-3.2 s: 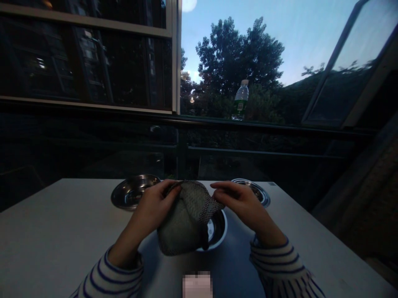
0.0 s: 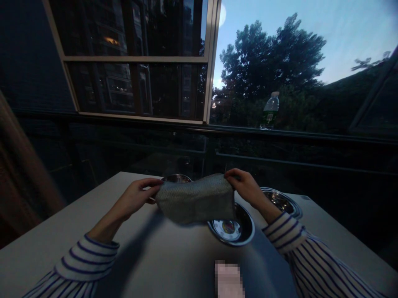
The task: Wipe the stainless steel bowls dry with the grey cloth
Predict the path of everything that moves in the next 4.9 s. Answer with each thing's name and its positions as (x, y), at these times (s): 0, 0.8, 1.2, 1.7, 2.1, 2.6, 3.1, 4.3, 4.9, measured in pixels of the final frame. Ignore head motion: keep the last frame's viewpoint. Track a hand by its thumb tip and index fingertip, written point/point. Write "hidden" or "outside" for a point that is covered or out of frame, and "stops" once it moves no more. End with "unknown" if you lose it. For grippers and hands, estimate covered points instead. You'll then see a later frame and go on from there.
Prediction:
grey cloth: (196, 199) (190, 195) (196, 201) (204, 191) (226, 200) (254, 206) (247, 220) (240, 240) (239, 237)
steel bowl with sticker: (231, 224) (231, 224) (231, 224) (231, 224) (231, 224) (231, 224) (228, 220) (226, 221) (222, 221)
left hand: (165, 186)/(166, 185) (163, 186)/(162, 189) (170, 185)/(171, 187) (197, 188)/(199, 187) (229, 196)/(235, 197) (205, 206)/(205, 210) (212, 221)/(212, 218) (207, 224)/(211, 233) (203, 223)/(206, 231)
right hand: (226, 179)/(224, 177) (227, 187)/(223, 186) (225, 182)/(223, 185) (198, 219)/(190, 210) (229, 196)/(222, 187) (262, 198)/(255, 192) (247, 226)/(238, 210) (233, 261)/(224, 255) (229, 261)/(221, 253)

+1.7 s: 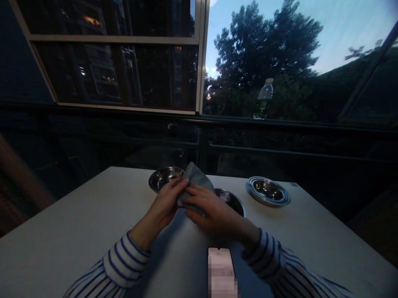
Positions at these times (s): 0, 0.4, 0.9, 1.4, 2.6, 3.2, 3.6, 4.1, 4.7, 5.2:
grey cloth: (196, 182) (217, 190) (245, 194) (238, 208) (232, 226) (231, 223) (229, 224) (224, 225) (199, 221) (202, 207)
steel bowl with sticker: (229, 204) (229, 204) (229, 204) (220, 208) (217, 207) stops
left hand: (189, 180)/(191, 179) (220, 187)/(227, 187) (197, 197)/(198, 201) (205, 211)/(205, 208) (201, 214)/(204, 222) (196, 213)/(200, 220) (196, 212)/(200, 219) (195, 211)/(197, 206) (195, 213)/(198, 208) (198, 214)/(201, 206)
right hand: (189, 210)/(181, 202) (221, 187)/(214, 178) (253, 187)/(246, 181) (238, 213)/(230, 199) (225, 246)/(216, 241) (221, 246)/(214, 240) (222, 245)/(215, 239) (211, 243)/(207, 239) (200, 218)/(196, 215) (202, 204)/(200, 203)

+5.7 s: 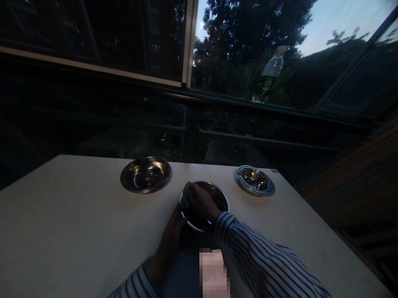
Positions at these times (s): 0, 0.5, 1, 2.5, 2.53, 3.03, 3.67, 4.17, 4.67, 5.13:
grey cloth: (186, 198) (185, 197) (179, 204) (205, 190) (203, 189) (205, 194) (205, 198) (204, 198) (201, 195) (198, 190)
steel bowl with sticker: (205, 207) (204, 207) (204, 202) (204, 207) (204, 207) (202, 206) (202, 202) (202, 202) (203, 201) (200, 199)
right hand: (188, 195)/(186, 193) (190, 193)/(189, 190) (181, 205)/(174, 197) (203, 196)/(200, 195) (201, 197)/(198, 196) (203, 201)/(200, 195) (202, 200)/(198, 195) (202, 200)/(199, 194) (200, 198)/(194, 194) (196, 197)/(192, 195)

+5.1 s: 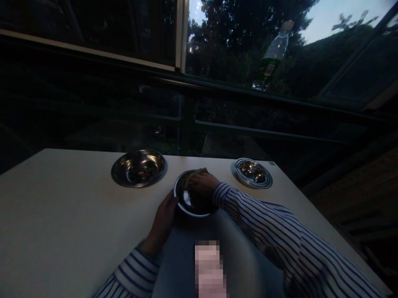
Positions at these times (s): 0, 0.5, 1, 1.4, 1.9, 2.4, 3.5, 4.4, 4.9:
grey cloth: (195, 184) (191, 206) (212, 187) (214, 186) (185, 168) (207, 173) (184, 203) (213, 174) (241, 202)
right hand: (193, 190)/(188, 189) (185, 206)/(183, 200) (214, 202)/(206, 196) (217, 193)/(207, 187) (182, 182)/(172, 179) (205, 178)/(197, 172) (190, 217)/(185, 220) (218, 173)/(208, 170) (252, 192)/(244, 186)

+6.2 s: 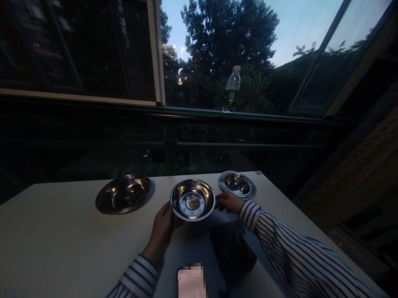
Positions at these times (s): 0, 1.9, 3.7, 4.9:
steel bowl with sticker: (193, 200) (202, 193) (202, 193) (200, 203)
stack of steel bowls: (238, 185) (233, 186) (199, 180) (199, 190)
left hand: (177, 204)/(178, 200) (225, 188)/(224, 187) (186, 181)/(185, 181) (183, 191)/(185, 195)
right hand: (211, 203)/(211, 203) (245, 181)/(245, 181) unknown

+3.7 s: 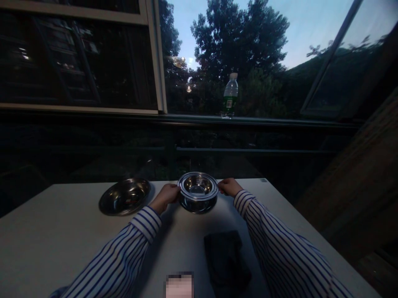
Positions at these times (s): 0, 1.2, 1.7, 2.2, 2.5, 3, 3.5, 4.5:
steel bowl with sticker: (198, 205) (198, 210) (201, 206) (228, 207) (232, 208) stops
stack of steel bowls: (198, 186) (198, 197) (201, 193) (228, 193) (232, 195) stops
left hand: (185, 187)/(184, 186) (182, 196)/(185, 200) (187, 194)/(189, 195) (212, 192)/(212, 191) (218, 194)/(217, 193) (215, 194)/(214, 192) (180, 227)/(182, 227) (164, 283)/(175, 266)

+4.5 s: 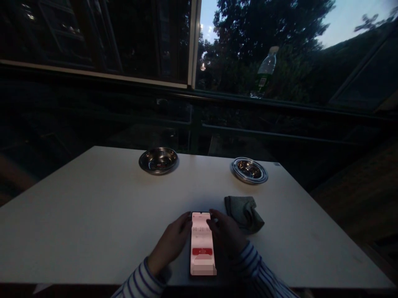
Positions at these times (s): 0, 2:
left hand: (194, 220)/(199, 213) (145, 160)/(149, 160)
right hand: (209, 221)/(205, 213) (180, 159)/(182, 158)

